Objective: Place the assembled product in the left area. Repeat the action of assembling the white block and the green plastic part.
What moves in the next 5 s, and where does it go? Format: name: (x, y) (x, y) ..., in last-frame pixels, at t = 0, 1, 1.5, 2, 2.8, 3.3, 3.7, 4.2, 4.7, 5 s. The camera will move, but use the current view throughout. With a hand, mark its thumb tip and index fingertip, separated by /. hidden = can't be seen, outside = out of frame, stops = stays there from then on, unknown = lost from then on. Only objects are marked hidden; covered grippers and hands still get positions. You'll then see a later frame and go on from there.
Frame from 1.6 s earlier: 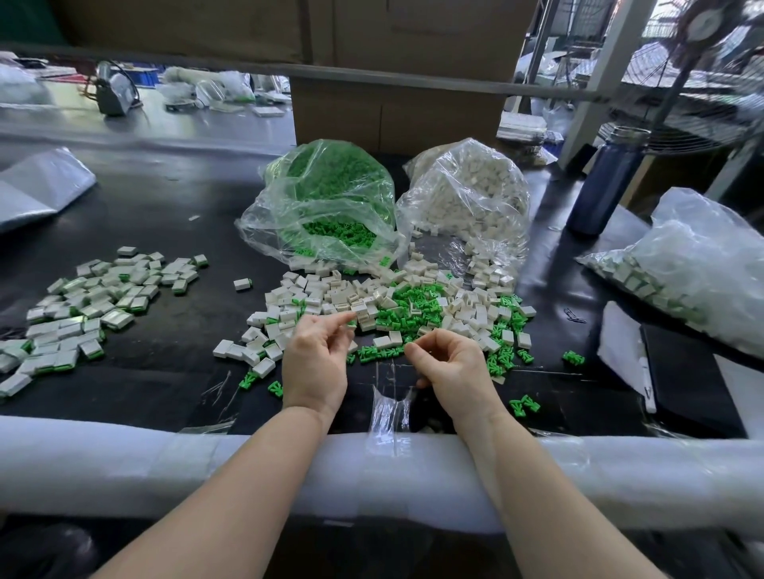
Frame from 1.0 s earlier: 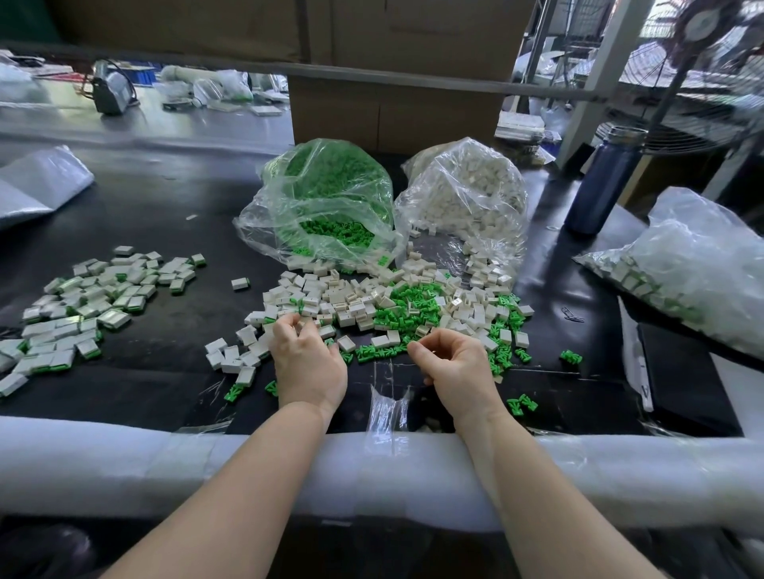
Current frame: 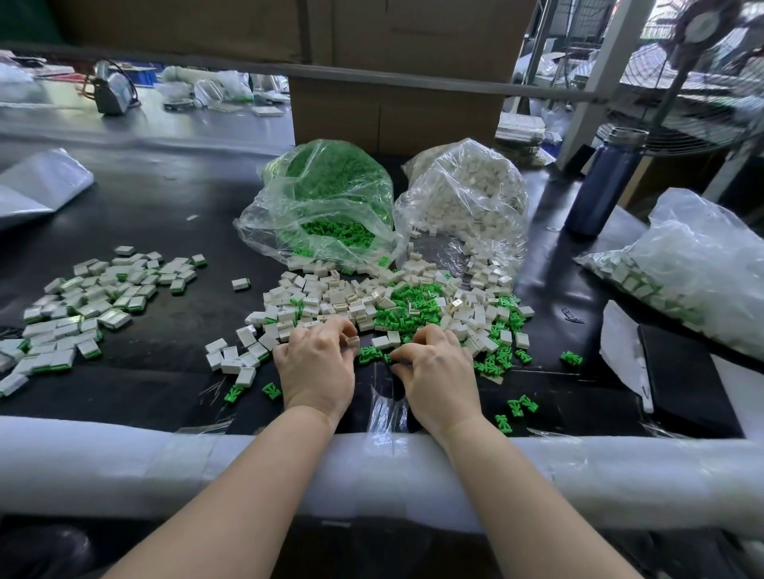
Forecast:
white block: (352, 341) (390, 356) (392, 359) (394, 364) (396, 369) (393, 356) (392, 364) (391, 359) (392, 360) (392, 367)
green plastic part: (389, 357) (408, 349) (399, 354) (397, 355) (397, 357) (397, 354) (396, 361) (402, 356) (397, 358) (396, 357)
left hand: (350, 340)/(351, 328) (392, 359)/(394, 350) (396, 363)/(398, 356) (392, 364)/(400, 359) (397, 368)/(401, 365) (391, 354)/(397, 358) (394, 364)/(400, 372) (400, 368)/(399, 353) (393, 358)/(400, 367) (391, 366)/(395, 371)
right hand: (391, 353)/(389, 343) (407, 347)/(411, 340) (400, 351)/(401, 348) (398, 362)/(400, 357) (395, 366)/(400, 360) (398, 353)/(401, 359) (395, 360)/(395, 369) (401, 353)/(403, 351) (396, 354)/(396, 363) (392, 362)/(395, 372)

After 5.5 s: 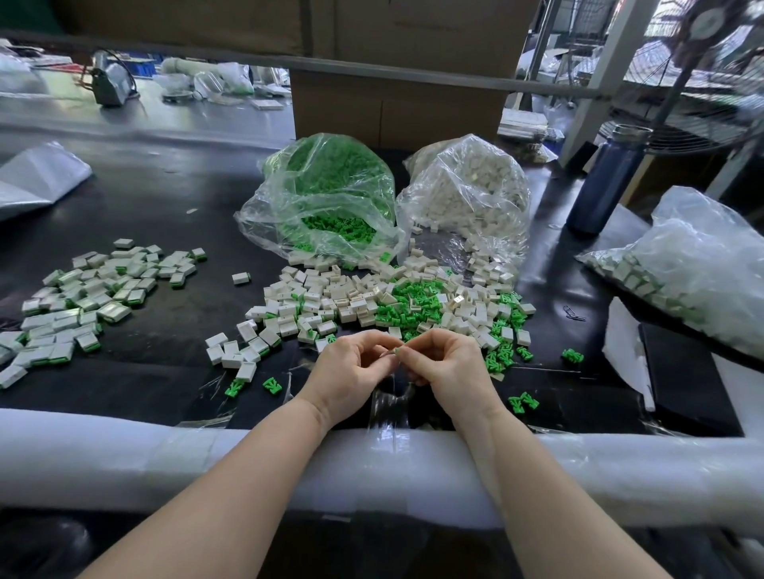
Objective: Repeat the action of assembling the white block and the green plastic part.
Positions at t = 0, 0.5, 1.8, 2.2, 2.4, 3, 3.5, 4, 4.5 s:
left hand: (398, 355)/(408, 348) (395, 356)/(405, 345) (402, 366)/(412, 357) (398, 368)/(410, 359) stops
right hand: (393, 351)/(399, 354) (396, 339)/(387, 337) (387, 351)/(377, 356) (387, 352)/(377, 361) (388, 351)/(377, 361) (389, 349)/(378, 362) (391, 350)/(385, 367) stops

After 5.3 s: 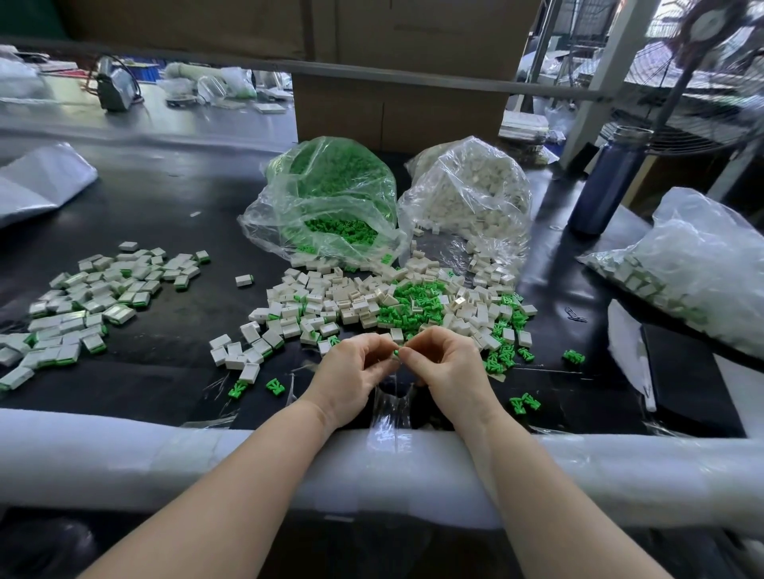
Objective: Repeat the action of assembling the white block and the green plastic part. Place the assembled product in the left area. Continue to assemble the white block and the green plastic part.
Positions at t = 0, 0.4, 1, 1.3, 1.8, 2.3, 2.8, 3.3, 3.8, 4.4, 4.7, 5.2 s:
left hand: (399, 360)/(405, 354) (398, 362)/(405, 356) (378, 341)/(386, 327) (344, 330)/(341, 307) (361, 339)/(346, 309) (387, 342)/(392, 329) (388, 345)/(389, 340) (373, 336)/(378, 330) (388, 346)/(390, 331) (393, 351)/(404, 339) (391, 349)/(398, 338) (389, 347)/(389, 344)
right hand: (396, 351)/(401, 354) (395, 350)/(398, 353) (410, 337)/(411, 342) (412, 339)/(414, 346) (423, 340)/(414, 337) (409, 346)/(406, 340) (403, 354)/(412, 351) (406, 344)/(417, 348) (408, 342)/(415, 341) (403, 345)/(400, 344) stops

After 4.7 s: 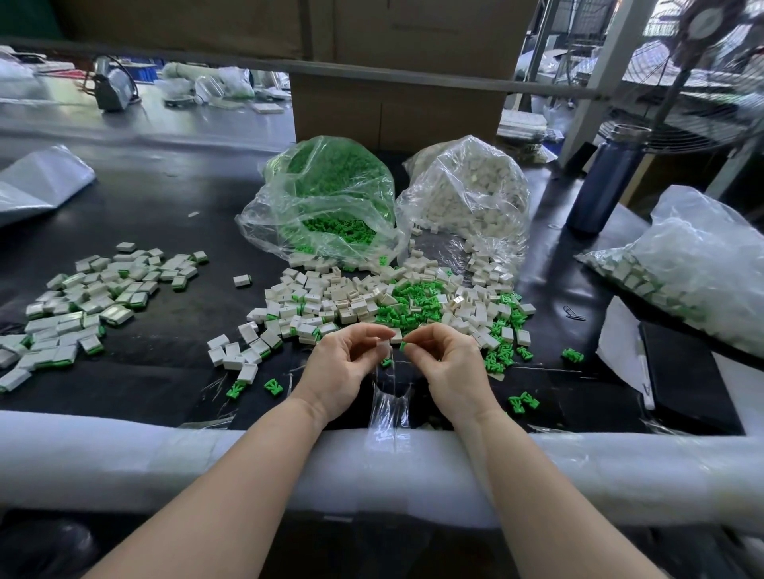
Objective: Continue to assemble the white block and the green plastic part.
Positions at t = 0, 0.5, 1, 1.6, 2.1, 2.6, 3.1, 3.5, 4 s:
white block: (384, 346) (389, 349) (391, 358) (391, 370) (392, 352) (393, 359) (396, 356) (394, 353) (394, 360)
left hand: (390, 349)/(397, 337) (388, 347)/(387, 343) (388, 351)/(401, 349) (390, 361)/(402, 363) (395, 354)/(397, 348) (393, 354)/(401, 363) (402, 361)/(400, 347) (394, 352)/(401, 350) (395, 358)/(401, 358)
right hand: (402, 346)/(401, 343) (400, 347)/(397, 344) (397, 357)/(399, 348) (393, 369)/(400, 360) (401, 346)/(400, 350) (395, 350)/(398, 363) (403, 348)/(404, 345) (401, 344)/(401, 355) (395, 351)/(397, 361)

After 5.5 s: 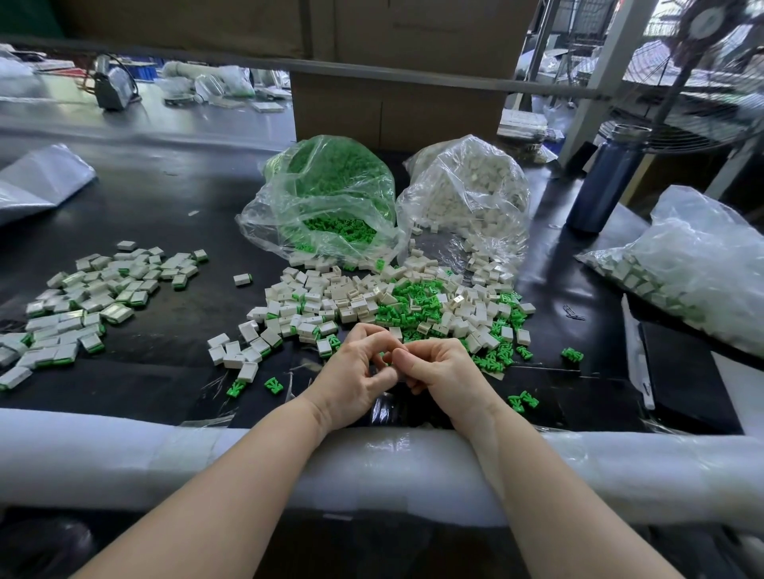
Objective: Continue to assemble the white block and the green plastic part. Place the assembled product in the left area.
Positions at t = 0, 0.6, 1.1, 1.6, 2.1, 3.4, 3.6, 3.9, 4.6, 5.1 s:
left hand: (393, 368)/(408, 359) (396, 366)/(410, 360) (399, 369)/(410, 362) (394, 364)/(407, 358) (398, 369)/(407, 362) (397, 358)/(402, 348) (397, 357)/(401, 348) (372, 337)/(382, 324) (329, 336)/(314, 314) (392, 351)/(395, 319)
right hand: (390, 353)/(382, 365) (390, 352)/(382, 366) (391, 355)/(387, 370) (391, 350)/(383, 363) (391, 355)/(387, 370) (398, 349)/(399, 351) (399, 346)/(399, 351) (415, 336)/(416, 339) (434, 334)/(430, 339) (444, 344)/(436, 333)

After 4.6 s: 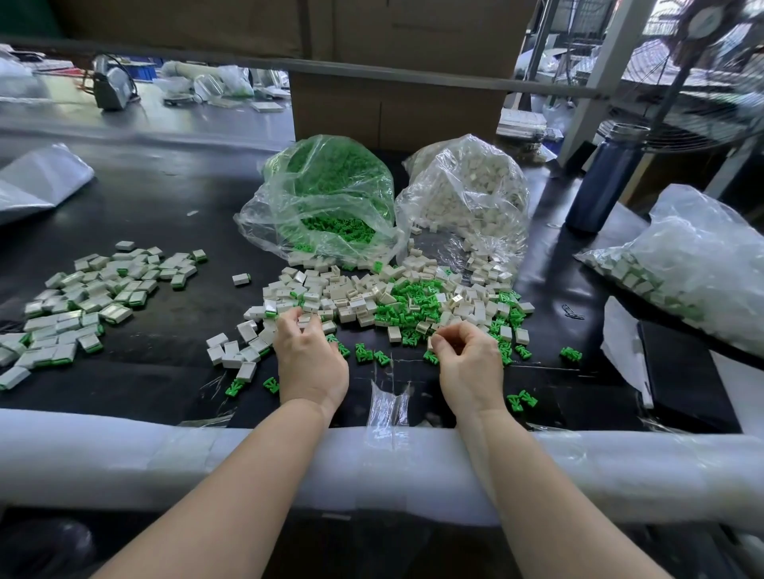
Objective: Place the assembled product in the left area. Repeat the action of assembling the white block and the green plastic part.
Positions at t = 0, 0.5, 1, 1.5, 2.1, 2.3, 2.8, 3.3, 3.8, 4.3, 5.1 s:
white block: (394, 333) (394, 333) (390, 333) (391, 334) (389, 353) (389, 355) (391, 355) (391, 357) (393, 367) (393, 349) (393, 354)
left hand: (328, 336)/(313, 314) (390, 350)/(394, 318) (378, 346)/(391, 327) (382, 345)/(390, 330) (384, 350)/(388, 335) (386, 352)/(389, 341) (389, 354)/(399, 344) (392, 354)/(398, 349) (391, 365)/(400, 361) (394, 353)/(399, 351) (393, 353)/(402, 350)
right hand: (433, 333)/(429, 338) (442, 343)/(435, 332) (427, 338)/(427, 324) (411, 337)/(413, 329) (398, 347)/(407, 341) (403, 347)/(408, 346) (402, 349)/(401, 345) (398, 352)/(394, 349) (392, 367)/(394, 360) (400, 346)/(399, 349) (395, 349)/(397, 353)

